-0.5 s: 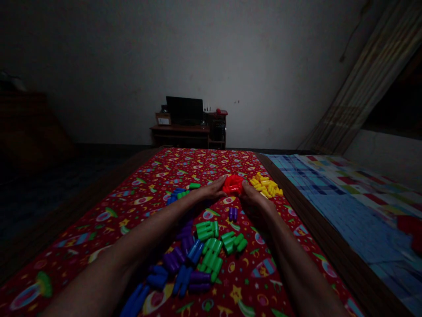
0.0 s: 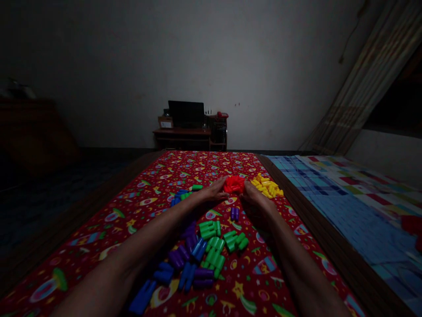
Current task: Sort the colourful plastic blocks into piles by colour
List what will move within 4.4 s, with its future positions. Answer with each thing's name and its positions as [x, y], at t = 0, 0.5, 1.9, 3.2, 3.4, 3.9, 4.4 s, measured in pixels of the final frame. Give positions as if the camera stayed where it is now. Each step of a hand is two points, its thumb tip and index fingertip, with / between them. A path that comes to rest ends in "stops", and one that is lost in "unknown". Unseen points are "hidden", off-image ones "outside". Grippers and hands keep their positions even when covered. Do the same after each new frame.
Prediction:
green block: [241, 241] [241, 241] [241, 241] [231, 237] [229, 236] [256, 225] [282, 215]
green block: [231, 240] [231, 240] [231, 240] [213, 245] [215, 237] [215, 237] [246, 199]
left hand: [229, 196]/[229, 179] [207, 203]/[208, 204] [160, 230]/[164, 211] [190, 234]/[195, 223] [192, 233]/[199, 219] [205, 228]/[206, 221] [215, 248]/[217, 230]
right hand: [241, 194]/[237, 187] [234, 201]/[233, 201] [240, 223]/[238, 206] [221, 259]/[215, 247] [234, 237]/[230, 232] [274, 204]/[272, 197] [249, 207]/[243, 202]

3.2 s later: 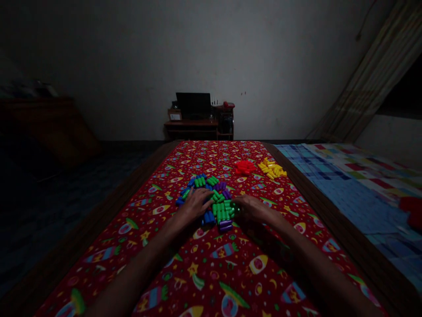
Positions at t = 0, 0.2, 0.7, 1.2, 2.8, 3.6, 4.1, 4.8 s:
green block: [242, 201] [241, 201] [262, 193] [282, 185] hidden hidden hidden hidden
green block: [229, 208] [230, 202] [230, 202] [254, 176] hidden hidden hidden hidden
green block: hidden hidden hidden hidden [215, 195] [278, 183] hidden hidden
green block: hidden hidden hidden hidden [225, 199] [228, 200] [228, 205] [267, 185]
cluster of green blocks: [222, 214] [222, 214] [222, 214] [222, 214] [222, 214] [222, 214] [222, 214] [226, 222]
left hand: [211, 201]/[214, 194] [212, 200]/[216, 190] [224, 193]/[223, 191] [231, 206]/[231, 197] [220, 197]/[221, 187] [227, 207]/[228, 198] [226, 208]/[230, 196] [225, 216]/[228, 204]
right hand: [235, 216]/[230, 209] [244, 202]/[241, 200] [277, 180]/[275, 175] [256, 180]/[251, 178] [267, 182]/[265, 179] [282, 181]/[280, 183] [271, 181]/[268, 181] [269, 186]/[269, 186]

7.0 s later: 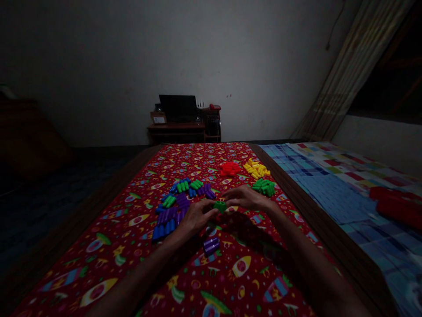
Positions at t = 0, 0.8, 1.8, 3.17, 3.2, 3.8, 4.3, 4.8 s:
green block: [220, 206] [270, 190] hidden hidden hidden hidden hidden hidden
green block: [168, 202] hidden [211, 206] hidden hidden hidden hidden hidden
green block: [183, 186] [183, 186] [183, 186] [227, 187] [231, 185] [263, 184] hidden hidden
green block: [196, 184] [196, 184] [196, 184] [196, 184] [196, 184] [196, 184] [201, 183] [230, 187]
left hand: [217, 211]/[218, 208] [175, 200]/[177, 194] [215, 204]/[214, 194] [212, 194]/[214, 192] [210, 193]/[212, 190] [179, 191]/[180, 188] [201, 188]/[202, 182] [221, 189]/[221, 188]
right hand: [229, 199]/[225, 200] [269, 174]/[267, 176] [217, 209]/[211, 207] [232, 190]/[232, 195] [237, 188]/[237, 193] [272, 175]/[271, 179] [235, 190]/[234, 195] [237, 187]/[235, 188]

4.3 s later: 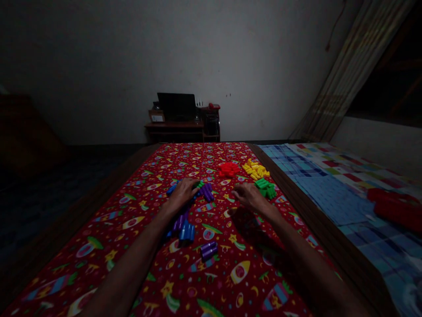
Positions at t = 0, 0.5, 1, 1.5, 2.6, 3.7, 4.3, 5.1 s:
green block: [199, 184] [229, 188] [262, 183] hidden hidden hidden hidden hidden
purple block: hidden hidden hidden hidden hidden hidden [211, 216] [229, 192]
left hand: [199, 189]/[201, 183] [220, 191]/[220, 189] [195, 197]/[197, 199] [173, 191]/[178, 191] [184, 175]/[186, 177] [198, 242]/[202, 239] [169, 223]/[174, 217] [170, 225]/[175, 222]
right hand: [234, 192]/[234, 197] [236, 189]/[234, 190] [269, 178]/[274, 183] [277, 177]/[279, 184] [211, 196]/[208, 185] [200, 204]/[193, 203] [213, 227]/[212, 214] [233, 186]/[232, 184]

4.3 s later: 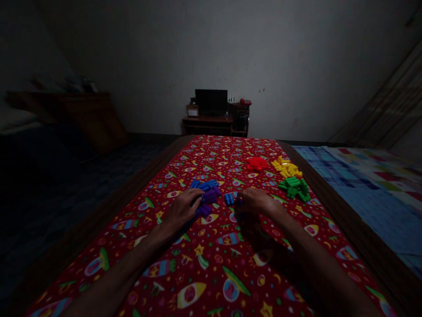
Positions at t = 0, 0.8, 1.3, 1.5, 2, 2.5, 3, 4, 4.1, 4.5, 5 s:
purple block: [239, 200] [256, 183] [259, 185] [259, 185] [259, 185] [259, 185] hidden hidden hidden hidden hidden
purple block: hidden [247, 196] [245, 192] [254, 184] hidden hidden hidden hidden hidden hidden hidden
purple block: hidden hidden hidden hidden hidden [213, 197] [216, 200] [248, 185] hidden hidden hidden
purple block: hidden hidden hidden hidden hidden hidden hidden hidden [210, 206] [211, 214] [236, 187]
left hand: [202, 198]/[205, 195] [202, 200]/[206, 199] [202, 201]/[206, 200] [202, 201]/[206, 199] [206, 205]/[215, 190] [209, 210]/[215, 203] [210, 212]/[218, 208] [212, 216]/[211, 209] [212, 210]/[211, 203] [207, 211]/[211, 203] [201, 200]/[206, 198]
right hand: [237, 211]/[237, 201] [259, 179]/[259, 177] [247, 198]/[242, 193] [255, 188]/[251, 180] [222, 205]/[210, 191] [230, 187]/[225, 186] [247, 180]/[243, 180] [247, 182]/[244, 179] [227, 196]/[221, 192] [215, 222]/[207, 216] [238, 194]/[235, 190]

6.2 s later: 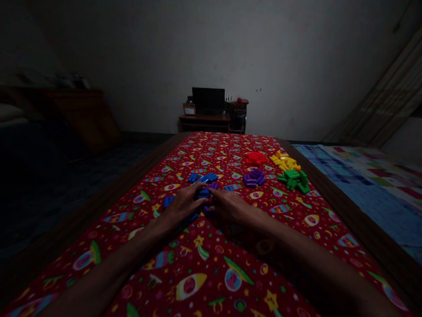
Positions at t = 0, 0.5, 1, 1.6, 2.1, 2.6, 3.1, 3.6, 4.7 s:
purple block: [208, 208] [242, 177] [250, 178] hidden hidden hidden hidden hidden hidden
purple block: hidden hidden hidden hidden [194, 189] [236, 174] hidden hidden hidden
purple block: hidden hidden hidden hidden hidden hidden hidden [205, 213] [245, 176]
left hand: [206, 199]/[209, 188] [193, 191]/[195, 189] [197, 187]/[196, 184] [195, 191]/[196, 187] [194, 193]/[197, 189] [203, 201]/[202, 196] [200, 209]/[201, 205] [208, 194]/[207, 191] [197, 191]/[200, 190]
right hand: [210, 209]/[206, 193] [242, 178]/[240, 177] [249, 167]/[244, 167] [251, 167]/[247, 169] [249, 168]/[246, 172] [238, 174]/[237, 178] [266, 170]/[262, 174] [205, 213]/[198, 196] [243, 172]/[241, 168]

